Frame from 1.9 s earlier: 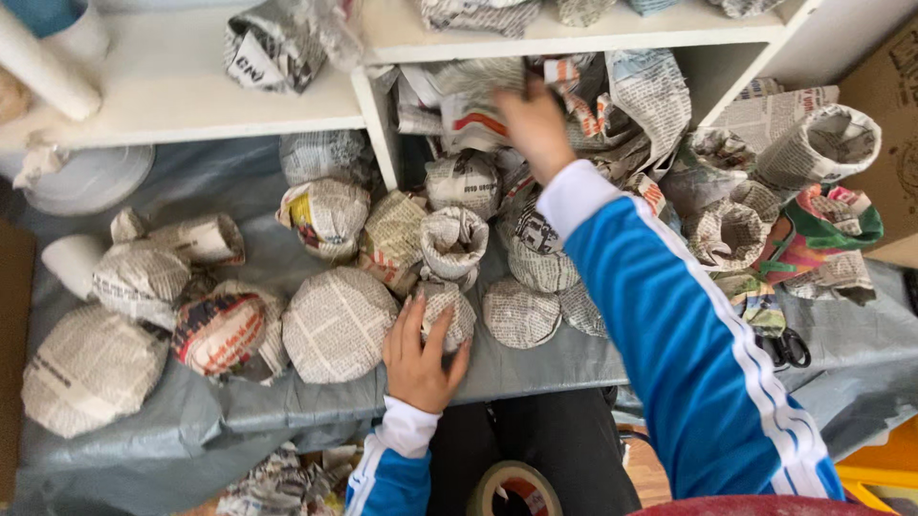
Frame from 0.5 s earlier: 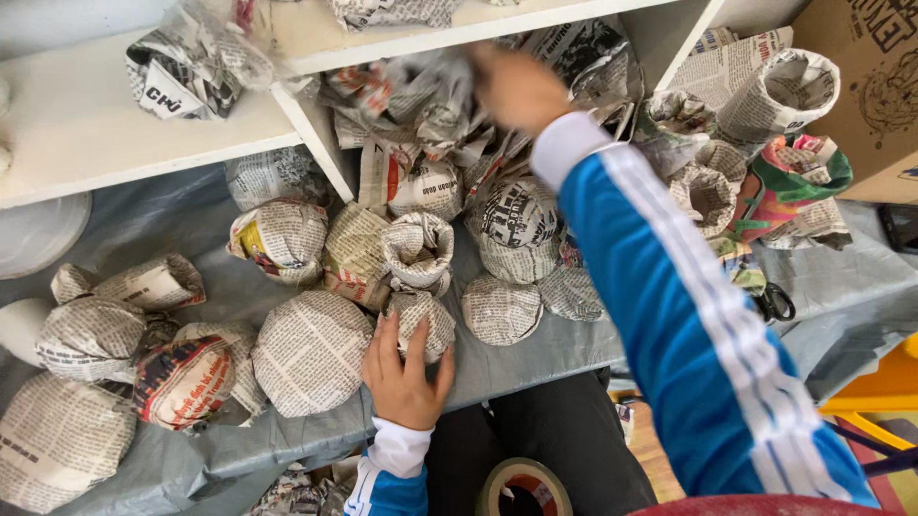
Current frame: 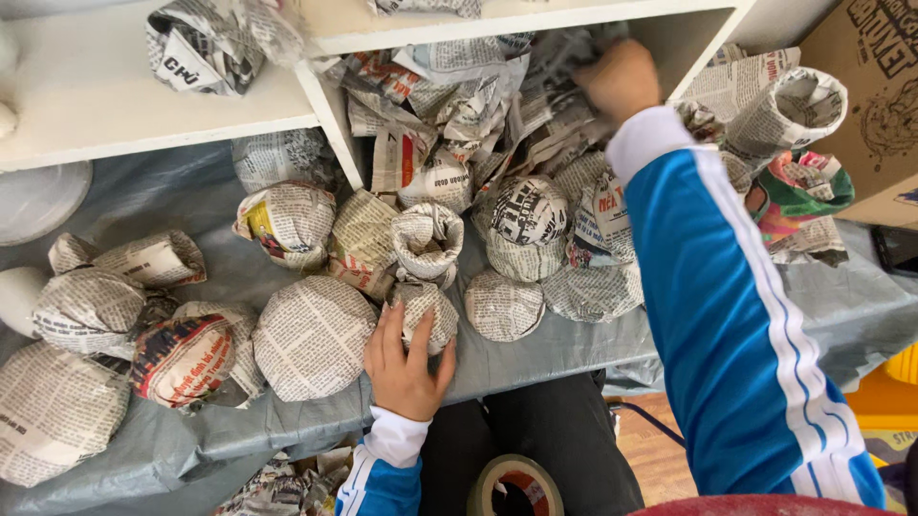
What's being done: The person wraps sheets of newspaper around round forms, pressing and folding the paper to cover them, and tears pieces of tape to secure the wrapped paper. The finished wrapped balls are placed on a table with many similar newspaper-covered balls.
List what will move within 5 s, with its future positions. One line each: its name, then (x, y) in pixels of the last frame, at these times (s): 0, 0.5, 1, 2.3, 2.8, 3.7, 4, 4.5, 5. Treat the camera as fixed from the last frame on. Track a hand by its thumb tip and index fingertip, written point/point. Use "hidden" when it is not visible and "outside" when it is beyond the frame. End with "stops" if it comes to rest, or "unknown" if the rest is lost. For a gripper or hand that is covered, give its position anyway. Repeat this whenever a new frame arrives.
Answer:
newspaper piece with orange print on one side: hidden hidden hidden (436, 159) (490, 108) (584, 54) (581, 58) (566, 57) (458, 86)
right hand: (571, 67)/(592, 52) (499, 83)/(508, 78) (521, 89)/(523, 93) (511, 230)/(514, 215) (557, 61)/(549, 86) (640, 78)/(650, 69) (595, 123)/(621, 103) (606, 70)/(614, 61) (486, 169)/(430, 141)

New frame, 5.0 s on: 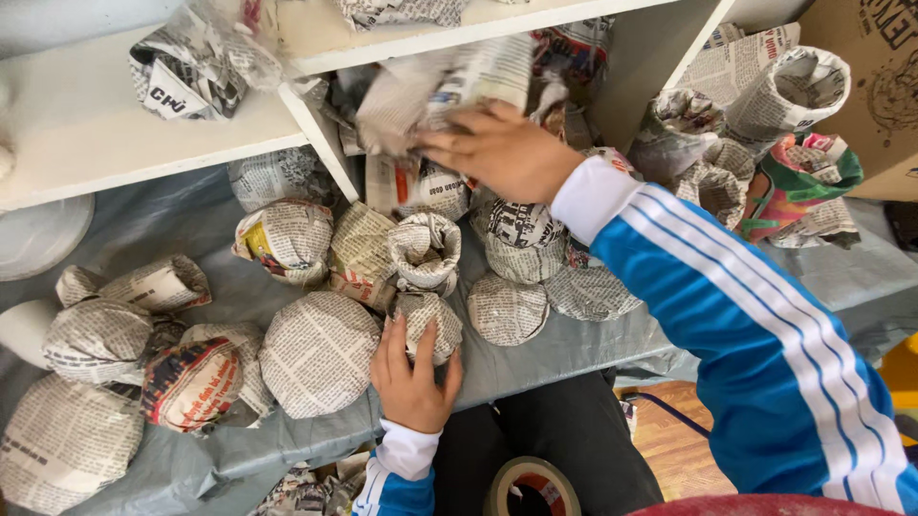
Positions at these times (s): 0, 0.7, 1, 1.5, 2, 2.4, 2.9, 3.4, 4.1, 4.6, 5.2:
newspaper piece with orange print on one side: (445, 89) (468, 102) (484, 109) stops
newspaper scrap with colour photo: hidden hidden hidden (654, 100) (608, 323) (607, 118) hidden hidden hidden hidden hidden
left hand: (453, 352)/(430, 324) (452, 349)/(431, 321) (452, 351)/(431, 323) (452, 353)/(429, 324) (521, 390)/(496, 338) (461, 343)/(431, 313) (457, 355)/(439, 322) (462, 371)/(446, 340) (465, 378)/(451, 348) (463, 376)/(447, 345) (459, 364)/(445, 334)
right hand: (480, 170)/(421, 146) (518, 156)/(500, 71) (587, 96)/(572, 68) (719, 71)/(737, 71) (680, 275)/(663, 256) (682, 111)/(656, 84) (593, 74)/(587, 43) (588, 148)/(592, 147) (568, 145)/(566, 131) (569, 131)/(563, 112) (613, 93)/(608, 66)

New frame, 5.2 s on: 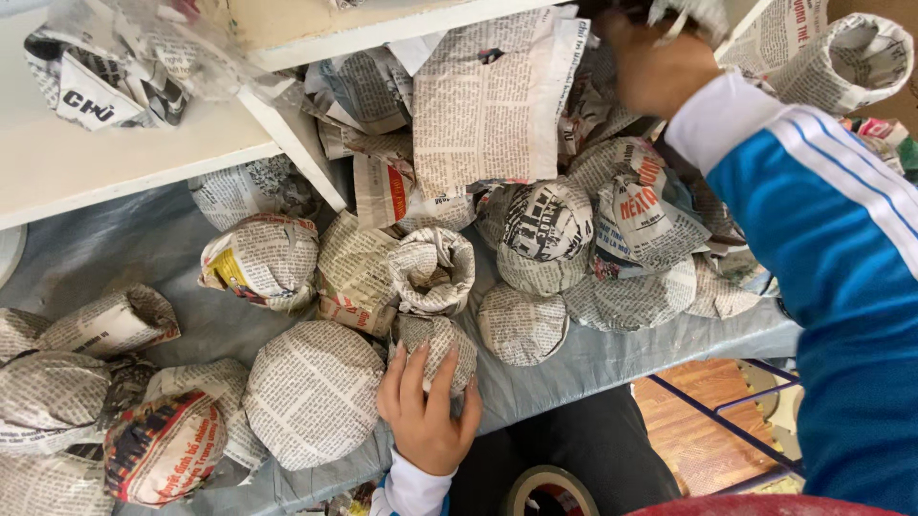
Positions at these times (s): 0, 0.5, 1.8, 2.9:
large newspaper sheet with black headlines: hidden hidden (636, 352) (614, 364)
left hand: (468, 381)/(452, 352) (467, 379)/(448, 349) (576, 402)/(586, 361) (460, 377)/(482, 414)
right hand: (624, 63)/(617, 32) (645, 104)/(647, 52) (736, 343)/(764, 304) (723, 312)/(720, 275)

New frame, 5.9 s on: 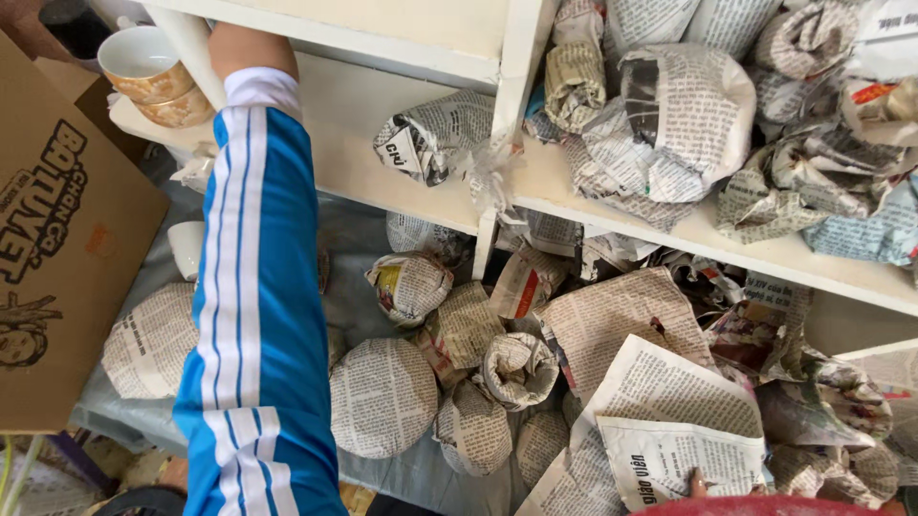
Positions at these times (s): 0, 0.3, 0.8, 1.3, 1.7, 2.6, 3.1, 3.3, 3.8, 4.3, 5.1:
blue cup: hidden (277, 44) (319, 189) outside outside outside outside outside hidden hidden hidden
large newspaper sheet with black headlines: (660, 437) (657, 440) (628, 483) (579, 488) outside outside outside outside outside outside outside
left hand: (268, 21)/(266, 22) (257, 29)/(260, 25) (315, 263)/(318, 254) outside outside outside outside outside outside outside outside
right hand: (673, 486)/(733, 473) (664, 480)/(726, 464) outside outside outside outside outside outside outside outside outside

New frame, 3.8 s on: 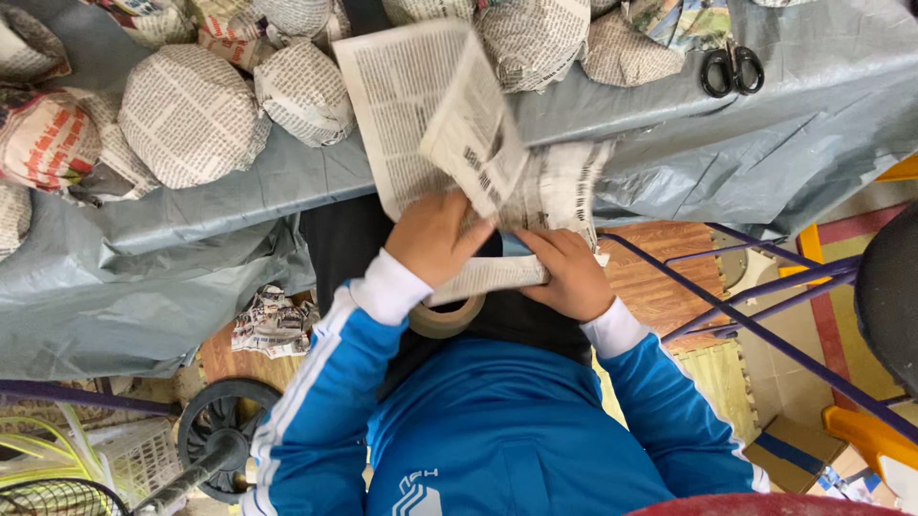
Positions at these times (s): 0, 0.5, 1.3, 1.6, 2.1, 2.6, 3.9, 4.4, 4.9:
large newspaper sheet with black headlines: (466, 151) (499, 147) (467, 175) (473, 179) (455, 181) (436, 195) (430, 185) (520, 168) (587, 132)
left hand: (495, 227)/(480, 213) (565, 252)/(568, 200) (506, 257)/(495, 232) (494, 244)/(486, 223) (515, 303)/(509, 240) (517, 265)/(504, 220) (526, 265)/(526, 236) (540, 295)/(506, 224) (512, 290)/(471, 246)
right hand: (521, 286)/(519, 227) (521, 301)/(512, 240) (530, 294)/(535, 238) (527, 281)/(525, 222) (536, 282)/(521, 225) (530, 282)/(540, 228) (519, 228)/(531, 184) (496, 274)/(509, 231) (520, 265)/(522, 231)

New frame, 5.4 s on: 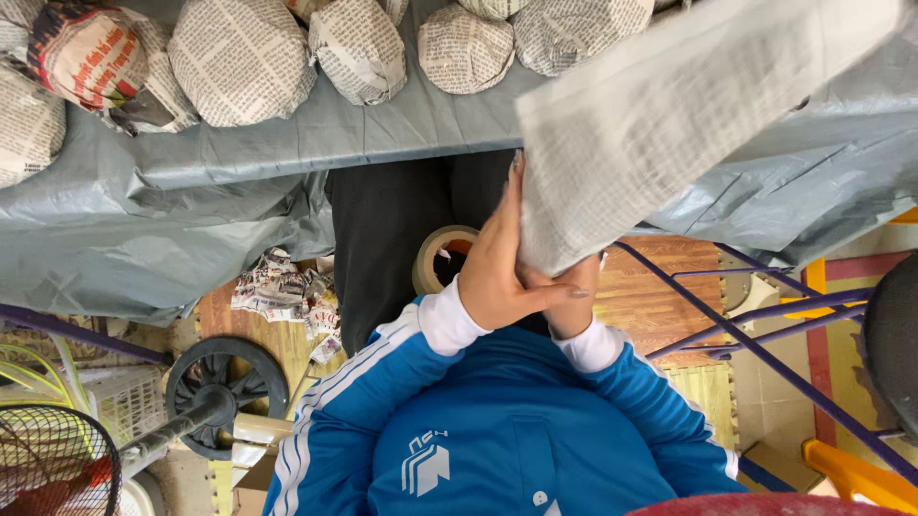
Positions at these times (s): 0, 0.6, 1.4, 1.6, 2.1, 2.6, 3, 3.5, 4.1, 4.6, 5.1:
large newspaper sheet with black headlines: (653, 136) (670, 327) (544, 255) (530, 252) (533, 266) (543, 260) (559, 251) (554, 259) (568, 286) (543, 297) (569, 276)
left hand: (571, 292)/(511, 178) (557, 315)/(562, 240) (531, 260)/(514, 211) (538, 266)/(515, 213) (554, 296)/(551, 239) (552, 268)/(569, 222) (564, 274)/(569, 208) (559, 264)/(582, 220) (560, 344)/(574, 197) (555, 229)/(570, 196) (572, 285)/(583, 215)
right hand: (525, 255)/(555, 212) (541, 297)/(558, 245) (580, 297)/(593, 270) (558, 287)/(560, 257) (524, 339)/(532, 279) (510, 303)/(527, 270) (547, 289)/(561, 267) (526, 303)/(533, 279) (579, 360)/(588, 255) (601, 241)/(586, 245) (534, 242)/(535, 224)

